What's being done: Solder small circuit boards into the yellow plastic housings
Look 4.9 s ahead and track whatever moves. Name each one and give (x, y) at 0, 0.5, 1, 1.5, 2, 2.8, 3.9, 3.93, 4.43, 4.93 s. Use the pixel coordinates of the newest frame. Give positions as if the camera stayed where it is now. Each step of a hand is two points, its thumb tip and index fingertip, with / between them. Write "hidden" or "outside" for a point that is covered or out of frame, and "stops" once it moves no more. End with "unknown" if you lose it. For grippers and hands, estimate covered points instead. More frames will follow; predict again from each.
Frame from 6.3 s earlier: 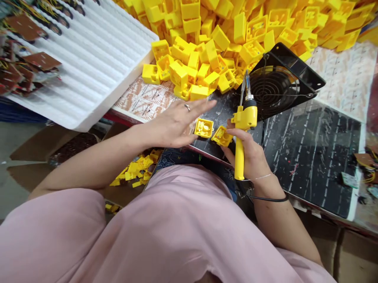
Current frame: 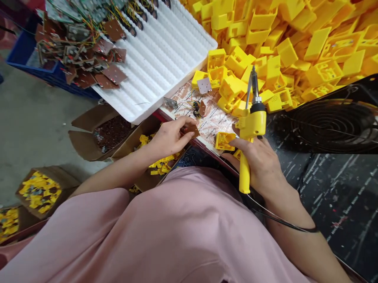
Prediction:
yellow soldering gun: (251, 126) (255, 123) (235, 126) (219, 125) (212, 126) (232, 133) (235, 122) (235, 121) (243, 129) (258, 163)
yellow plastic housing: (225, 141) (231, 140) hidden hidden hidden hidden hidden hidden hidden (235, 135)
small wired circuit board: (190, 130) (196, 139) (199, 137) (206, 136) (206, 136) (206, 136) (213, 135) stops
short thin wire: (142, 103) (142, 103) (142, 103) (142, 103) (146, 107) (204, 148) hidden hidden hidden hidden
left hand: (190, 131)/(196, 123) (191, 149)/(199, 144) (192, 148)/(202, 141) (139, 108)/(134, 99) (140, 108)/(142, 108) (200, 149)/(203, 150) (201, 130)/(199, 134) stops
right hand: (226, 151)/(227, 144) (226, 146)/(228, 140) (210, 146)/(212, 145) (192, 146)/(197, 141) (203, 142)/(195, 141) (206, 152)/(207, 149) (212, 139)/(213, 133) (212, 138)/(213, 133) (213, 146)/(215, 140) (253, 177)/(271, 153)

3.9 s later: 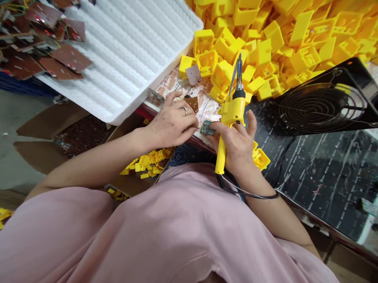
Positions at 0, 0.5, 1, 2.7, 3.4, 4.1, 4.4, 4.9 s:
yellow soldering gun: (233, 112) (246, 119) (264, 153) hidden (245, 116) (295, 106) (266, 112) (317, 134)
yellow plastic housing: hidden hidden (233, 126) (233, 126) (234, 126) (235, 126) (230, 129) (227, 136)
left hand: (196, 125)/(194, 128) (198, 127)/(195, 130) (198, 125)/(196, 128) (198, 128)/(197, 133) (182, 126)/(185, 126) (211, 115)/(213, 117) (213, 121)/(214, 122) (215, 127)/(212, 129)
right hand: (209, 132)/(210, 126) (214, 140)/(217, 133) (257, 167)/(282, 141) unknown

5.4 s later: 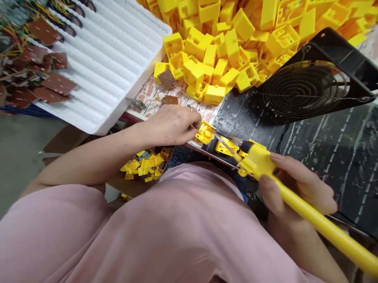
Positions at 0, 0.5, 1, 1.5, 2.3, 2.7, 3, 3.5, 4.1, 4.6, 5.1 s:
yellow soldering gun: (258, 163) (234, 161) (239, 162) (246, 159) (256, 156) (246, 156) (238, 154) (240, 152) (267, 76) (240, 88) (237, 88)
small wired circuit board: (136, 104) (136, 104) (136, 104) (136, 104) (136, 104) (136, 104) (136, 104) (136, 104) (136, 104) (151, 84) (171, 56)
left hand: (192, 128)/(192, 130) (193, 129)/(192, 132) (194, 129)/(191, 131) (194, 130)/(191, 131) (195, 123)/(197, 125) (195, 125)/(195, 125) (195, 126)/(195, 126) (194, 125)/(194, 127) (199, 125)/(200, 119) (172, 104)/(178, 101) (174, 61)/(164, 76)
right hand: (255, 174)/(271, 154) (229, 168)/(244, 177) (238, 168)/(248, 179) unknown

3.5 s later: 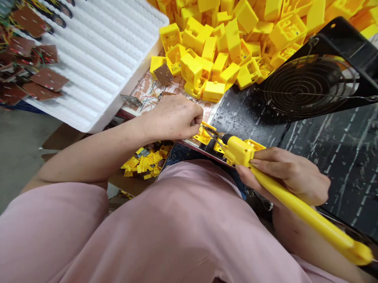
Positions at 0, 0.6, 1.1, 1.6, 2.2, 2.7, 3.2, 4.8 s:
yellow soldering gun: (239, 153) (270, 72) (241, 85) (237, 85) (256, 55) (244, 31) (236, 43) (281, 129)
small wired circuit board: (131, 101) (131, 101) (146, 78) (167, 48) (165, 11) outside (150, 29) (150, 29)
left hand: (193, 123)/(193, 125) (197, 124)/(199, 117) (168, 101)/(175, 98) (170, 55)/(160, 71) (154, 28)/(174, 43) outside (189, 90)/(194, 95) (198, 111)/(195, 114)
right hand: (234, 162)/(254, 171) (239, 107)/(238, 101) (224, 114)/(223, 104) (226, 118)/(214, 108) (209, 116)/(217, 87) (207, 86)/(218, 62) (199, 99)/(202, 81) (270, 139)/(310, 109)

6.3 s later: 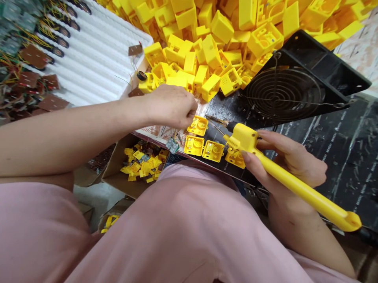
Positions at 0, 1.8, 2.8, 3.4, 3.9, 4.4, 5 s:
yellow soldering gun: (243, 140) hidden (232, 111) (235, 122) (237, 122) (233, 125) (229, 130)
yellow plastic housing: (236, 157) (236, 157) (206, 157) (192, 154) stops
yellow plastic housing: (213, 151) (213, 151) (210, 131) (203, 129) stops
yellow plastic housing: (194, 145) (194, 145) (146, 166) hidden hidden hidden hidden
small wired circuit board: (135, 50) (135, 50) (135, 50) (135, 50) (134, 49) (137, 48) (171, 98)
left hand: (191, 119)/(186, 119) (186, 124)/(186, 118) (144, 176)/(157, 154) (131, 77)/(119, 73) (124, 83)/(127, 84) (135, 77)/(139, 79) (167, 112)/(169, 112)

